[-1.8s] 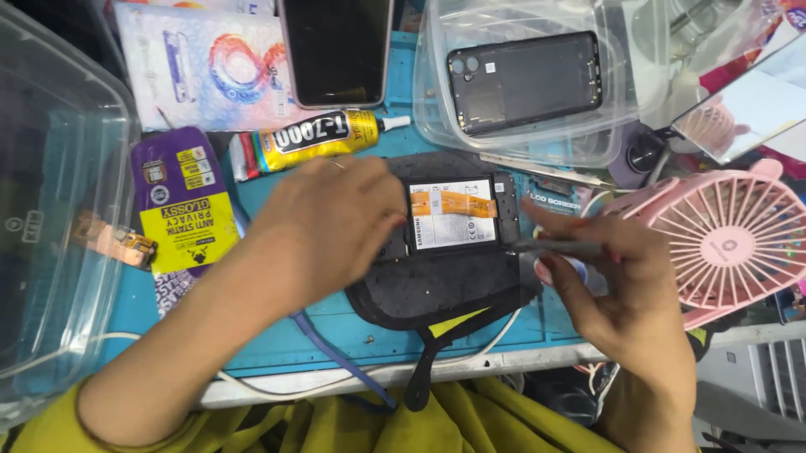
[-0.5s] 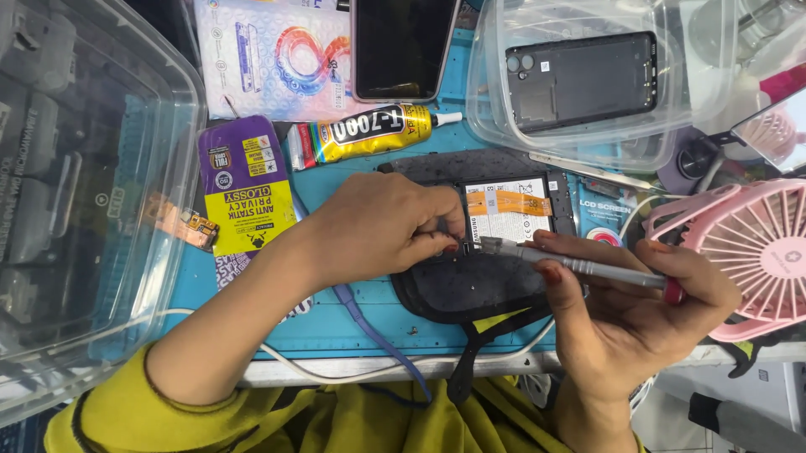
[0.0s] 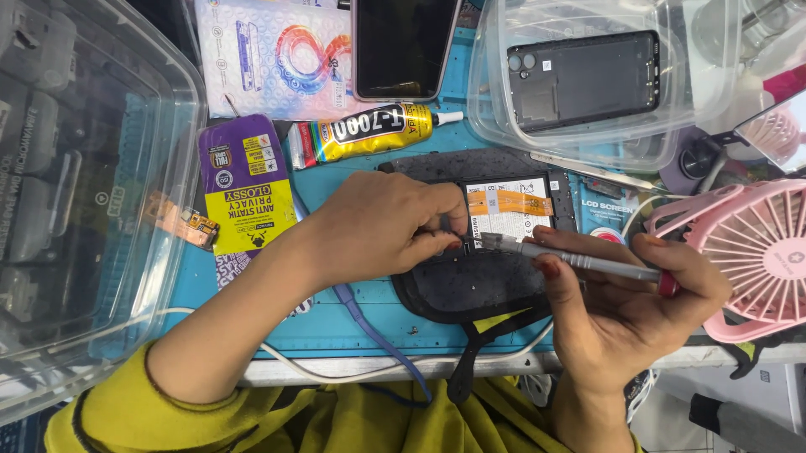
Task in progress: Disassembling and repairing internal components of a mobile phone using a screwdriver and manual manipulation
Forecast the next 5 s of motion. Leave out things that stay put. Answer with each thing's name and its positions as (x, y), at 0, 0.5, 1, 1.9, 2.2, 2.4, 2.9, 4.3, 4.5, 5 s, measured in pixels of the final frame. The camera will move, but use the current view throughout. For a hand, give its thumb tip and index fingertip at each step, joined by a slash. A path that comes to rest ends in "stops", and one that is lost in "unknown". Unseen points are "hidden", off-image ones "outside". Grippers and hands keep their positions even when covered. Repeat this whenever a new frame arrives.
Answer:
silver screwdriver with red cap: (577, 260) (580, 264) (550, 262) (501, 216) (504, 218) (505, 219) (504, 218) (434, 218) (434, 217) (495, 174)
left hand: (449, 236)/(454, 231) (450, 233)/(454, 230) (417, 196)/(416, 200) (383, 168)/(375, 175) (382, 167)/(374, 174) (382, 167)/(374, 173) (381, 165)/(374, 173) (367, 158)/(351, 163) (370, 164)/(358, 169) (403, 169)/(398, 183)
right hand: (550, 259)/(648, 259) (557, 262)/(656, 271) (541, 260)/(620, 249) (485, 225)/(552, 177) (488, 228)/(553, 184) (487, 230)/(555, 188) (487, 228)/(552, 186) (408, 233)/(414, 188) (425, 228)/(420, 185) (451, 188)/(501, 131)

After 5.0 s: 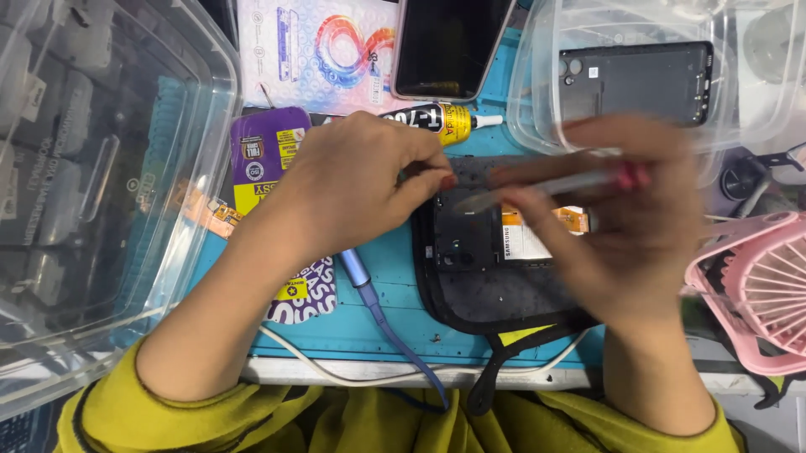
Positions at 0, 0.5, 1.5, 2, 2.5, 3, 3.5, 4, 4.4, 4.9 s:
silver screwdriver with red cap: (552, 189) (657, 164) (653, 163) (527, 187) (482, 191) (482, 186) (472, 184) (489, 184) (566, 166) (732, 116)
yellow T-7000 glue tube: (413, 120) (413, 120) (413, 120) (413, 120) (405, 126) (398, 124) (398, 125) (409, 140) (397, 100) (401, 148)
left hand: (442, 173)/(434, 187) (467, 159)/(464, 183) (477, 174)/(479, 171) (446, 82)/(438, 43) (376, 171)/(384, 104) (354, 108)/(367, 99) (351, 110)/(374, 99) (394, 153)/(402, 119) (377, 116)/(372, 101) (388, 137)/(375, 128)
right hand: (499, 199)/(565, 145) (641, 144)/(755, 105) (651, 145)/(758, 106) (501, 186)/(574, 142) (457, 207)/(474, 147) (465, 201)/(472, 142) (459, 198)/(459, 142) (454, 204)/(481, 134) (530, 174)/(625, 107) (704, 94)/outside

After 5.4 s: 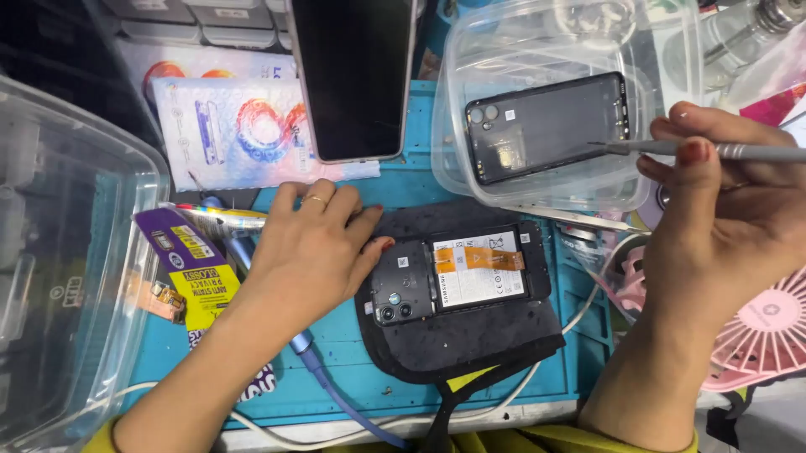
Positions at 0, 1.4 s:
silver screwdriver with red cap: (712, 151) (752, 166)
yellow T-7000 glue tube: (246, 219) (271, 199)
opened phone with exposed battery: (460, 273) (458, 292)
left hand: (389, 240)/(375, 209) (369, 272)/(376, 268)
right hand: (696, 127)/(682, 123) (769, 155)/(702, 168)

